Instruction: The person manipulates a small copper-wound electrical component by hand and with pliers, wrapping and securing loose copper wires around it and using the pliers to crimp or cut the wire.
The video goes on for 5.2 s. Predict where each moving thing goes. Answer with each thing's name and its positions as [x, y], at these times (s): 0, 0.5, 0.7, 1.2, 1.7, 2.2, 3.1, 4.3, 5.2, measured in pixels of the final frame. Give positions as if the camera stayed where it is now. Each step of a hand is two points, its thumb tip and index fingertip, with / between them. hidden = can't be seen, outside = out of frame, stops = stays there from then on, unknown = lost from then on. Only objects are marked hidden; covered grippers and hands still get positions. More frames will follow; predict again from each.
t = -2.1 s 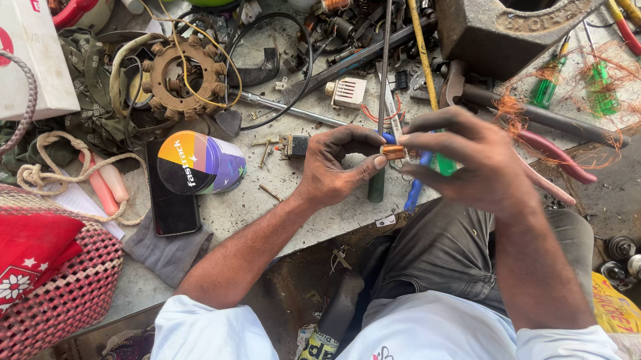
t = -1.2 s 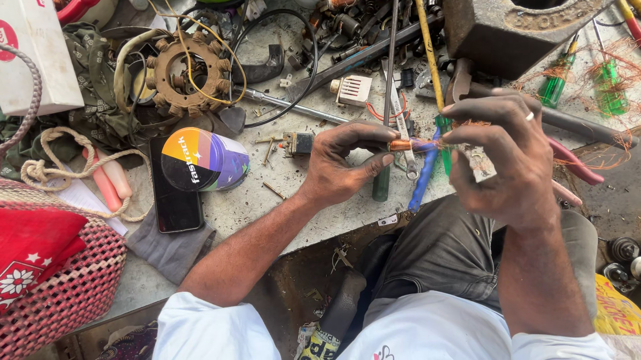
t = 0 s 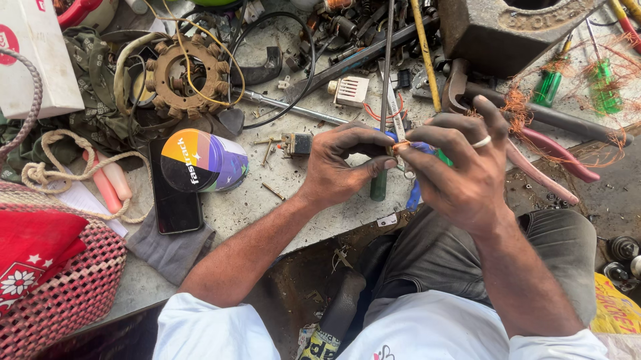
tangle of thin copper wire: [517, 108] [517, 108] [517, 108] [517, 108] [517, 108] [517, 108] [517, 108] [473, 120] [506, 115]
right hand: [406, 154]/[400, 156] [402, 163]/[405, 163] [408, 168]/[407, 165] [424, 157]/[433, 158] [407, 169]/[412, 153] [414, 159]/[420, 159] [405, 161]/[406, 149] [439, 139]/[448, 139] [415, 164]/[403, 168]

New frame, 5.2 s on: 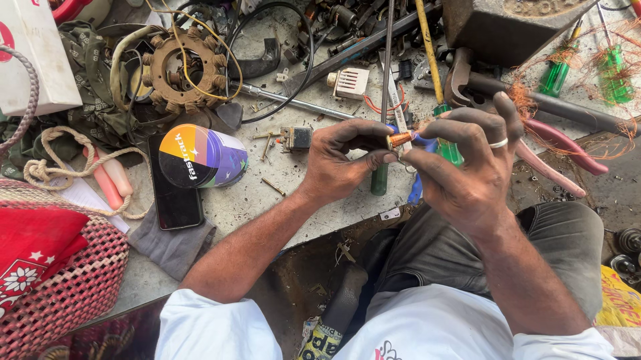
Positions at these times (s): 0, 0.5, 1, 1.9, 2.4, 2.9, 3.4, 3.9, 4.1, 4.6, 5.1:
small copper-wound bobbin: [400, 140] [402, 145] [401, 145] [402, 149] [411, 155] [407, 156] [403, 145] [402, 152] [398, 151] stops
left hand: [392, 160]/[391, 133] [393, 164]/[394, 138] [392, 164]/[391, 139] [391, 166]/[390, 144] [394, 166]/[403, 147] [396, 170]/[400, 151] [394, 159]/[393, 142] [396, 169]/[397, 142] [394, 166]/[395, 140] [392, 164]/[393, 142] [390, 164]/[393, 146]
right hand: [417, 156]/[405, 162] [407, 157]/[414, 136] [409, 156]/[417, 154] [425, 214]/[441, 197] [413, 161]/[418, 139] [423, 162]/[422, 144] [458, 131]/[465, 133] [402, 161]/[400, 144] [404, 160]/[400, 151] [400, 164]/[398, 149] [405, 166]/[403, 153]

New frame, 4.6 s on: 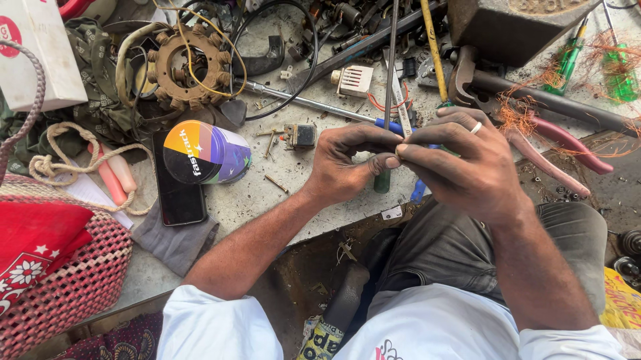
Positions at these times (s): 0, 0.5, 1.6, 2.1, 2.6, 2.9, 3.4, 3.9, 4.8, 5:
small copper-wound bobbin: [401, 152] [401, 151] [405, 146] [406, 145] [403, 147] [404, 143] [402, 141] [404, 142] [399, 139] [397, 138]
tangle of thin copper wire: [517, 117] [517, 117] [517, 117] [517, 117] [517, 117] [517, 117] [517, 117] [517, 117] [470, 123] [466, 129]
left hand: [396, 164]/[398, 142] [394, 164]/[397, 145] [394, 162]/[397, 140] [393, 160]/[397, 141] [394, 162]/[397, 143] [390, 158]/[394, 137] [394, 161]/[392, 136] [394, 162]/[393, 136] [390, 156]/[389, 134] [390, 155]/[388, 131]
right hand: [404, 164]/[403, 149] [410, 166]/[408, 152] [415, 156]/[415, 140] [423, 152]/[425, 145] [415, 158]/[414, 143] [419, 147]/[425, 137] [417, 159]/[427, 144] [416, 145]/[423, 140] [496, 113]/[497, 116] [472, 137]/[465, 122]

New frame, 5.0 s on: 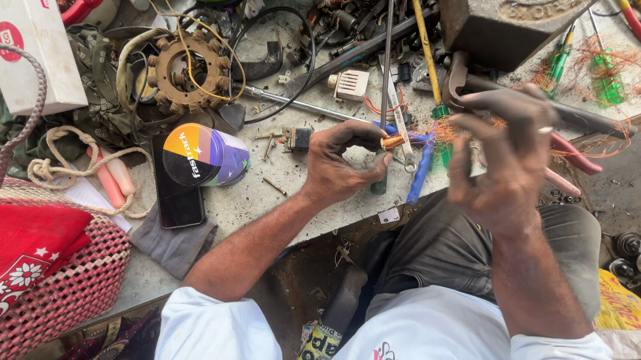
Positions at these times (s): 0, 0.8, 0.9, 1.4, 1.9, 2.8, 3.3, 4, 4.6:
right hand: [464, 139]/[457, 125] [427, 142]/[436, 142] [443, 129]/[447, 133] [405, 147]/[413, 144] [406, 155]/[416, 162] [404, 151]/[414, 146] [426, 136]/[432, 139] [503, 114]/[503, 120] [408, 146]/[409, 137]

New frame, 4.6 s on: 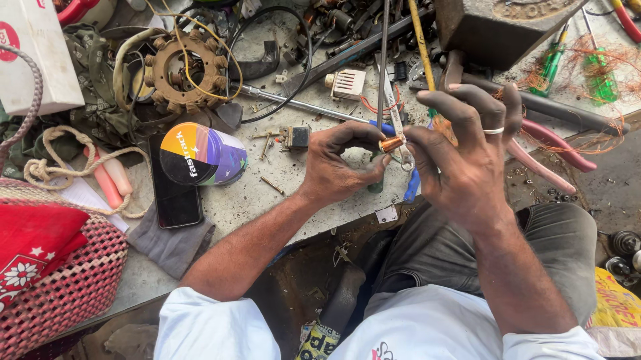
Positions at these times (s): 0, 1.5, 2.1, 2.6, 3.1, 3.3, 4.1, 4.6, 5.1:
small copper-wound bobbin: [392, 144] [398, 151] [398, 152] [399, 153] [399, 153] [401, 153] [393, 145] [396, 150] [399, 152]
left hand: [385, 160]/[385, 139] [386, 165]/[390, 147] [389, 168]/[390, 151] [388, 165]/[394, 152] [394, 165]/[394, 154] [395, 166]/[398, 157] [390, 167]/[385, 144] [394, 170]/[388, 153] [396, 171]/[390, 152]
right hand: [406, 144]/[407, 135] [407, 152]/[415, 154] [413, 149]/[416, 147] [410, 153]/[412, 147] [421, 144]/[423, 145] [408, 154]/[415, 150] [413, 152]/[415, 150] [475, 123]/[479, 127] [417, 144]/[428, 149]

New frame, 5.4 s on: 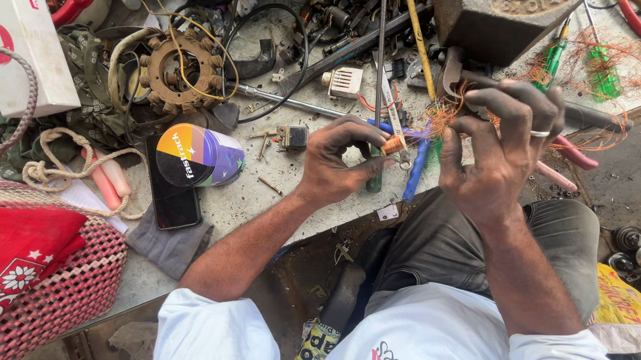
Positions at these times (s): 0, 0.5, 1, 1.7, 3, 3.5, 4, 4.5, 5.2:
tangle of thin copper wire: [446, 118] [451, 121] [448, 134] [443, 152] [449, 126] [461, 126] [473, 120] [484, 113] [468, 105]
right hand: [448, 130]/[456, 136] [515, 121]/[513, 111] [408, 151]/[406, 142] [412, 165]/[410, 170] [436, 137]/[439, 141] [464, 104]/[466, 109] [416, 150]/[415, 134] [511, 87]/[509, 74] [391, 161]/[387, 148]

